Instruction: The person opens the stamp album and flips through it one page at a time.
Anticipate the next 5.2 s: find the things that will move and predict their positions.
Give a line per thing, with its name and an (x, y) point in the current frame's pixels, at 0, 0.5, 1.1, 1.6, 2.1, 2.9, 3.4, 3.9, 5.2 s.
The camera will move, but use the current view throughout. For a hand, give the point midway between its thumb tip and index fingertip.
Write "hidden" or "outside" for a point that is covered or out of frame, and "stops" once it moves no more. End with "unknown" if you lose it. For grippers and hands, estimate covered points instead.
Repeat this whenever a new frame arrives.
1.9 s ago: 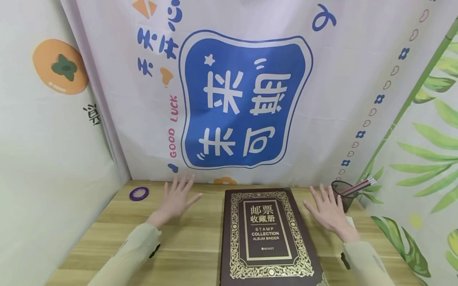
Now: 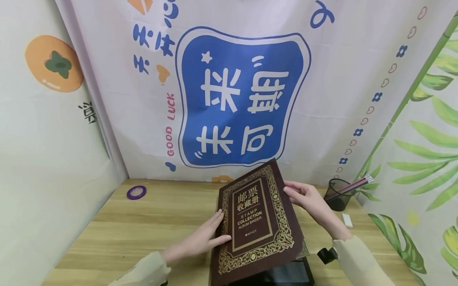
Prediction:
brown stamp album binder: (254, 218) (237, 217) (222, 218) (218, 220) (191, 220) (167, 232) (167, 238) (172, 241) (172, 238)
left hand: (221, 223) (220, 209) (222, 183) (215, 177) (168, 178) (124, 209) (123, 226) (137, 234) (207, 236)
right hand: (275, 184) (250, 172) (227, 179) (228, 188) (269, 204) (283, 224) (284, 225) (284, 226) (274, 209)

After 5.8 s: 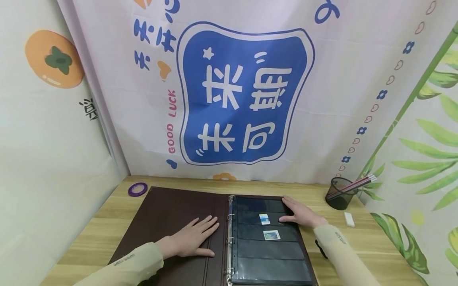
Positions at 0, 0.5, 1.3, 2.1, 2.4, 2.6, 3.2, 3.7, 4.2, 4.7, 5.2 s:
black album page with two blue stamps: (268, 238) (268, 238) (267, 238) (267, 237) (267, 238) (267, 237) (267, 228) (263, 222) (259, 218) (255, 216) (252, 215)
right hand: (274, 208) (275, 207) (274, 208) (278, 203) (282, 209) (285, 215) (282, 198) (278, 188) (271, 182) (265, 176) (257, 175)

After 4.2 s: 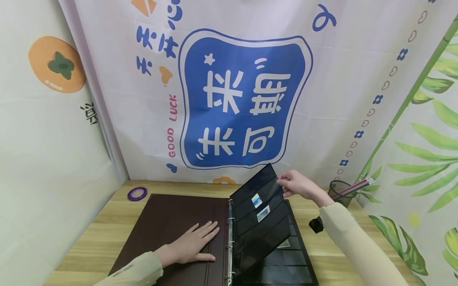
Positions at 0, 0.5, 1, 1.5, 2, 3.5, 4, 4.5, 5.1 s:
black album page with two blue stamps: (260, 221) (257, 219) (253, 218) (250, 218) (244, 219) (202, 224) (192, 235) (192, 240) (194, 243)
right hand: (271, 185) (265, 179) (258, 178) (254, 182) (248, 189) (247, 197) (266, 201) (271, 208) (273, 213)

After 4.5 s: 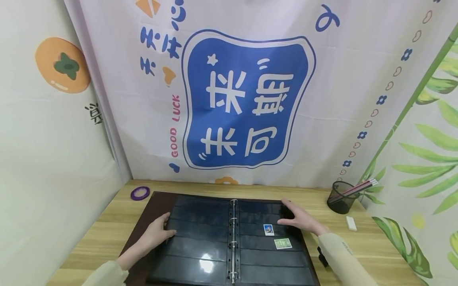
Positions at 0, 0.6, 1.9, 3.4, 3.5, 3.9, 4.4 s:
black album page with blue and green stamps: (272, 242) (272, 242) (272, 243) (269, 242) (269, 241) hidden (257, 230)
left hand: (167, 221) (176, 226) (187, 234) unknown
right hand: (273, 209) (276, 213) (274, 215) (287, 216) (287, 215) (282, 202) (279, 191)

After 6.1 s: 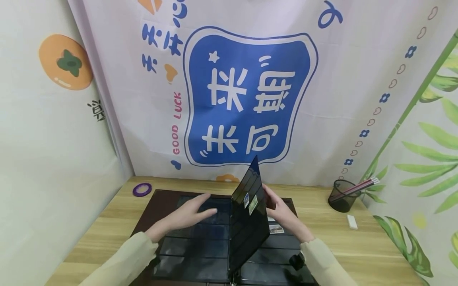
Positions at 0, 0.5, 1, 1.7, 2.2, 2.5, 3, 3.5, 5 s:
black album page with blue and green stamps: (248, 217) (241, 219) (234, 219) (198, 226) (195, 235) (197, 236) stops
left hand: (208, 201) (240, 181) (231, 178) (178, 191) (168, 212) (168, 219) (175, 222) (181, 226) (181, 227)
right hand: (252, 194) (242, 193) (234, 194) (262, 201) (271, 205) (274, 209) (275, 212) stops

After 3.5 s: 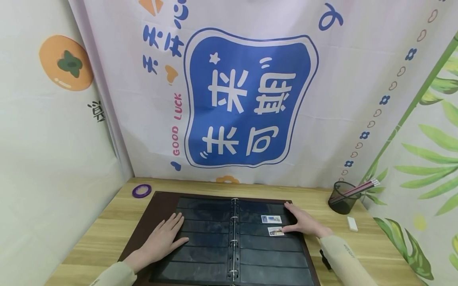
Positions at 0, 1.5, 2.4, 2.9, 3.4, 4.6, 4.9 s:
black album page with wide white-edged stamps: (272, 242) (271, 242) (272, 241) (274, 237) (272, 228) (263, 224) (256, 223)
right hand: (277, 215) (277, 216) (285, 213) (287, 215) (281, 199) (269, 184) (262, 189)

